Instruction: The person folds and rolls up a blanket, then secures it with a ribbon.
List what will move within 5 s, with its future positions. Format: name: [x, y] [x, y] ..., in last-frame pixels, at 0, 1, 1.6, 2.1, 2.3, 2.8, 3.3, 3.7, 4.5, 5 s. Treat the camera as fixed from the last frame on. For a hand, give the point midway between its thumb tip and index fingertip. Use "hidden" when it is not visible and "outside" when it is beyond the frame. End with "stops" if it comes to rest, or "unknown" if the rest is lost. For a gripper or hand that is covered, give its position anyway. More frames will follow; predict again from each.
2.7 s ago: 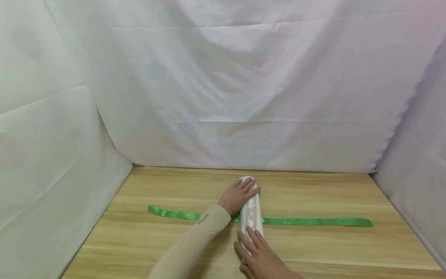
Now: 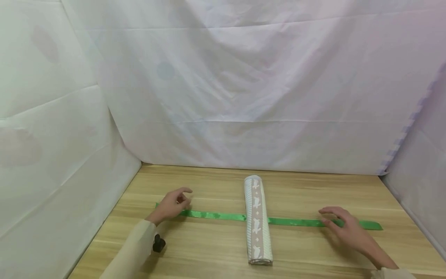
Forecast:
green satin ribbon: [271, 221] [271, 221] [271, 221] [271, 220] [270, 219] [270, 217] [270, 217] [270, 217] [244, 215] [223, 213]
left hand: [191, 198] [188, 215] [189, 214] [186, 208] [186, 208] [186, 208] [186, 207] [186, 207] [186, 203] [186, 203]
right hand: [323, 218] [333, 227] [331, 222] [333, 218] [334, 215] [335, 210] [341, 200] [321, 188] [248, 188] [219, 206]

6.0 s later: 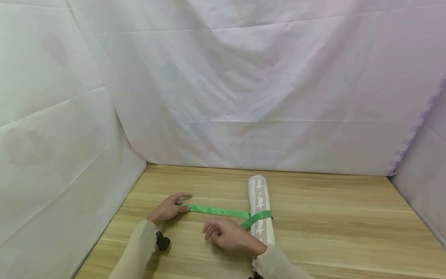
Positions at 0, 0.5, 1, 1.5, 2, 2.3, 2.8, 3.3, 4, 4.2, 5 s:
green satin ribbon: [261, 215] [260, 215] [261, 215] [261, 215] [262, 215] [262, 214] [264, 215] [267, 215] [248, 222] [255, 219] [261, 215]
left hand: [190, 203] [191, 203] [191, 204] [191, 204] [194, 199] [203, 198] [219, 204] [217, 203] [229, 223] [230, 228] [223, 220]
right hand: [206, 240] [200, 246] [200, 245] [208, 239] [216, 222] [218, 213] [217, 212] [226, 208] [244, 206] [253, 204] [288, 214]

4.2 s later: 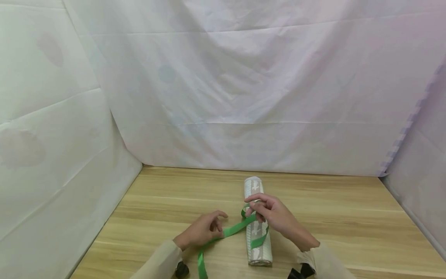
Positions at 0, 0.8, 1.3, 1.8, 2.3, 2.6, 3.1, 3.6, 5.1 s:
left hand: [226, 229] [219, 221] [218, 221] [216, 219] [217, 220] [218, 220] [227, 215] [242, 213] [244, 213]
right hand: [249, 204] [283, 214] [286, 227] [285, 230] [284, 231] [283, 232] [273, 214] [261, 209] [262, 221]

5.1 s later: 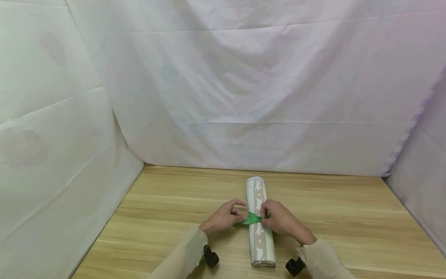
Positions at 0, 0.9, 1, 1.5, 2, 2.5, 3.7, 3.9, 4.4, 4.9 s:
right hand: [265, 222] [259, 213] [258, 213] [259, 212] [261, 219] [262, 213] [266, 217] [268, 212] [269, 205] [270, 207]

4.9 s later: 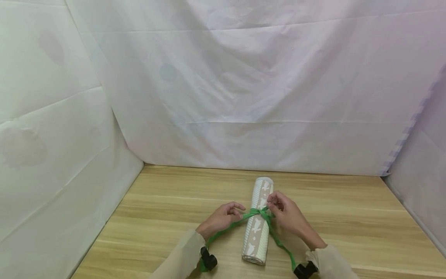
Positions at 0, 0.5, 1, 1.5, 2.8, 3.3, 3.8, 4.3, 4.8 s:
left hand: [245, 216] [244, 216] [244, 215] [244, 215] [238, 206] stops
right hand: [269, 206] [276, 214] [277, 212] [285, 211] [298, 220] [305, 221] [304, 224] [303, 226] [299, 222]

